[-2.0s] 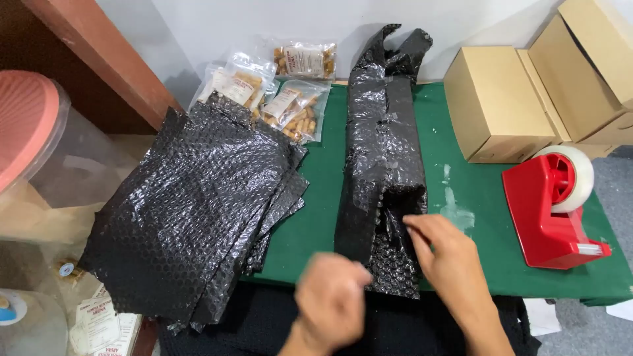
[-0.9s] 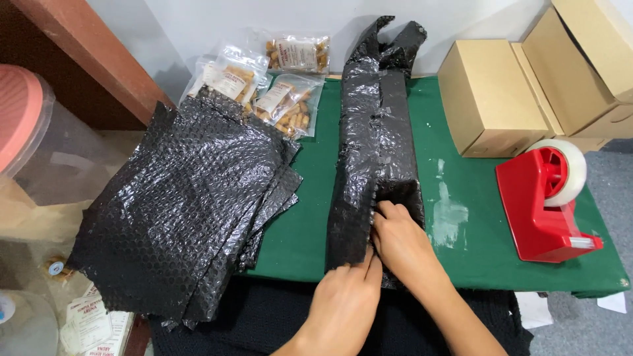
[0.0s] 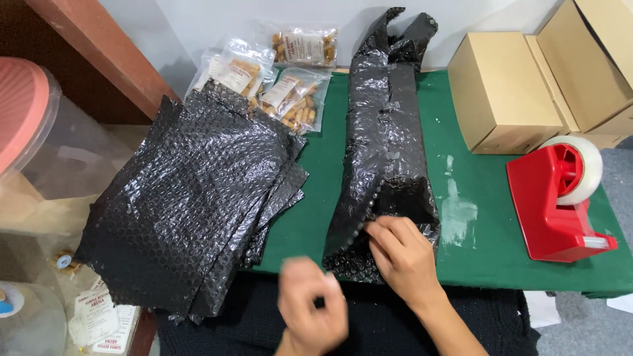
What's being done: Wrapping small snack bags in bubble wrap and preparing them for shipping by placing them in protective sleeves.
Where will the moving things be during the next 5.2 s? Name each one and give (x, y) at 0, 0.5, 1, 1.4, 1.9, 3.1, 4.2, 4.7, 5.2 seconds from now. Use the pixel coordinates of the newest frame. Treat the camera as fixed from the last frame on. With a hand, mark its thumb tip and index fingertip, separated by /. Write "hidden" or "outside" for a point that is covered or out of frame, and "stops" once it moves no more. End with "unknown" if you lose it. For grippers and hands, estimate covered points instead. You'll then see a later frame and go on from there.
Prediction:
left hand: (330, 280)/(328, 290) (355, 258)/(353, 233) (353, 253)/(353, 239) (356, 245)/(356, 222) (314, 290)/(330, 282) (377, 238)/(378, 220) (356, 211)/(336, 183) (370, 223)/(367, 201) (384, 238)/(392, 218)
right hand: (373, 233)/(368, 226) (370, 256)/(367, 250) (377, 244)/(371, 240) (364, 233)/(363, 230) (366, 229)/(374, 228) (378, 216)/(371, 201) (436, 213)/(442, 201) (411, 225)/(417, 216) (407, 235)/(407, 224)

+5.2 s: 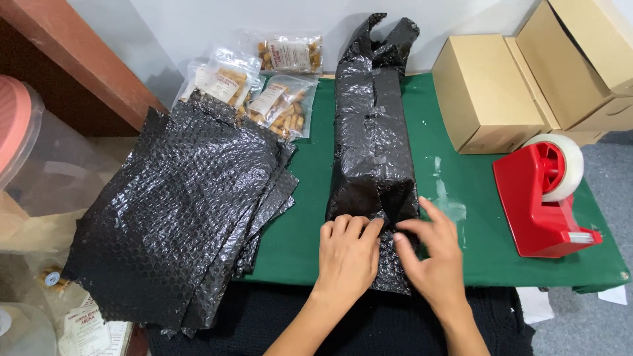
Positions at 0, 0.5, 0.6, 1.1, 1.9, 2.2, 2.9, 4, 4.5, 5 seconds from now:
left hand: (376, 241)/(382, 220) (373, 243)/(380, 220) (372, 243)/(379, 223) (348, 204)/(314, 177) (362, 201)/(372, 190) (366, 201)/(366, 201) (335, 204)/(358, 190) (314, 199)/(341, 187) (348, 211)/(357, 199) (347, 208)/(360, 206)
right hand: (398, 237)/(398, 226) (399, 219)/(396, 208) (397, 217)/(394, 206) (387, 209)/(388, 205) (385, 207)/(392, 203) (386, 208)/(415, 196) (375, 193)/(372, 170) (376, 191)/(369, 189) (375, 188)/(373, 190) (384, 201)/(382, 203)

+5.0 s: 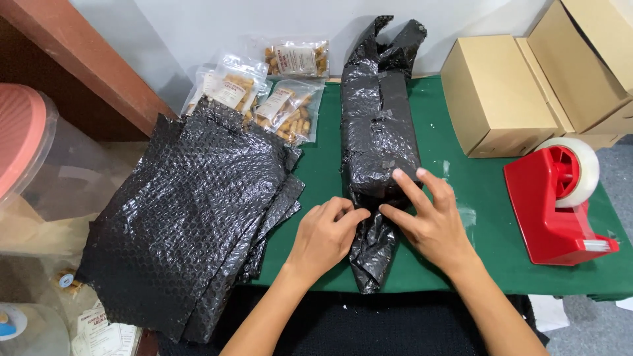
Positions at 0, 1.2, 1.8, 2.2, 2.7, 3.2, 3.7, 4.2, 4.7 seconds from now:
left hand: (352, 215)/(365, 214) (363, 208)/(377, 210) (354, 221)/(364, 224) (354, 223)/(363, 224) (363, 218)/(380, 215) (351, 231)/(378, 204) (365, 254)/(376, 208) (369, 224)/(377, 216) (364, 217)/(370, 204)
right hand: (390, 208)/(387, 210) (393, 225)/(386, 223) (403, 230)/(382, 219) (393, 231)/(378, 225) (402, 232)/(392, 227) (405, 253)/(387, 218) (406, 236)/(389, 217) (392, 229)/(390, 204) (395, 225)/(393, 212)

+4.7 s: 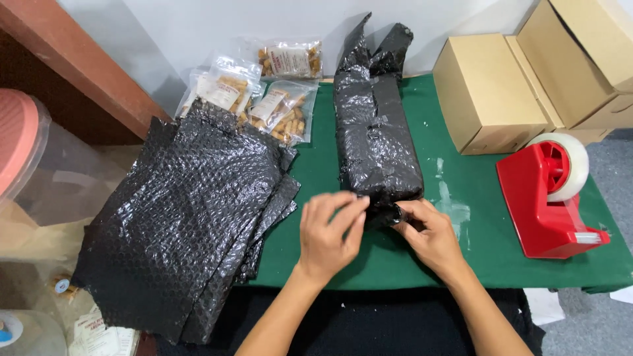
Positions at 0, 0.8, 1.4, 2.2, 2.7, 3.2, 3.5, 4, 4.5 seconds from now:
left hand: (362, 214)/(368, 201) (386, 198)/(378, 196) (381, 191)/(371, 198) (381, 188)/(379, 174) (382, 187)/(382, 184) (388, 195)/(379, 184) (381, 202)/(361, 186) (380, 211)/(353, 183) (367, 213)/(346, 184)
right hand: (392, 222)/(391, 209) (392, 211)/(391, 203) (400, 191)/(408, 172) (387, 170)/(396, 166) (388, 169)/(387, 158) (391, 176)/(404, 149) (395, 191)/(399, 168) (431, 206)/(428, 181) (598, 222)/(588, 220)

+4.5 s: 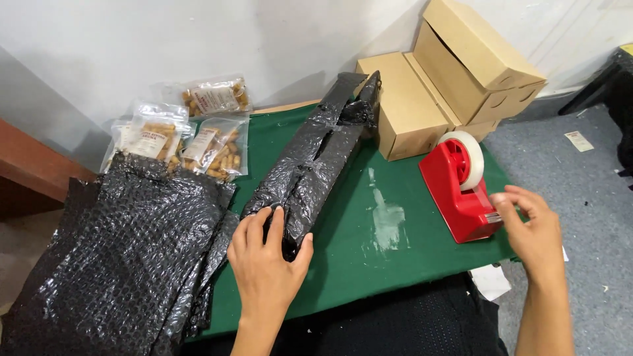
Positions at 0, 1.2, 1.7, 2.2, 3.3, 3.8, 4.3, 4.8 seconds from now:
box wrapped in black bubble wrap: (310, 165) (308, 166) (314, 186) stops
small strip of clear tape: hidden (500, 234) (350, 235) (270, 215) (270, 217) (281, 223) (282, 216) (286, 215)
left hand: (305, 237)/(280, 213) (309, 233)/(284, 212) (281, 258)/(263, 226) (280, 259)/(255, 213) (281, 256)/(265, 223) (302, 264)/(275, 238) (282, 228)/(282, 220) (283, 224)/(283, 222)
right hand: (498, 200)/(492, 200) (504, 239)/(505, 241) (362, 237)/(351, 236) (276, 207)/(254, 186) (275, 214)/(262, 182) (285, 220)/(263, 194) (288, 210)/(274, 195) (301, 211)/(297, 208)

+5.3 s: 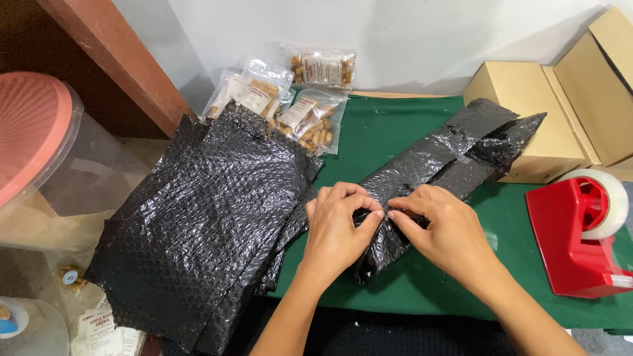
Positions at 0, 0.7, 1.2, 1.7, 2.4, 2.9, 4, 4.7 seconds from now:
box wrapped in black bubble wrap: (422, 185) (421, 185) (422, 185) (422, 185) (423, 184) (429, 186) (436, 199) (430, 200)
small strip of clear tape: (387, 210) (384, 211) (384, 212) (384, 213) (393, 205) (400, 212) stops
left hand: (378, 218)/(378, 215) (377, 219)/(377, 215) (378, 220)/(377, 216) (375, 224)/(375, 206) (375, 228)/(378, 211) (371, 219)/(390, 207) (365, 252)/(366, 205) (374, 215)/(364, 205)
right hand: (394, 214)/(391, 204) (397, 214)/(393, 204) (392, 215)/(391, 205) (392, 218)/(388, 218) (404, 206)/(404, 197) (468, 211)/(470, 205) (489, 187)/(498, 169) (451, 172)/(459, 166)

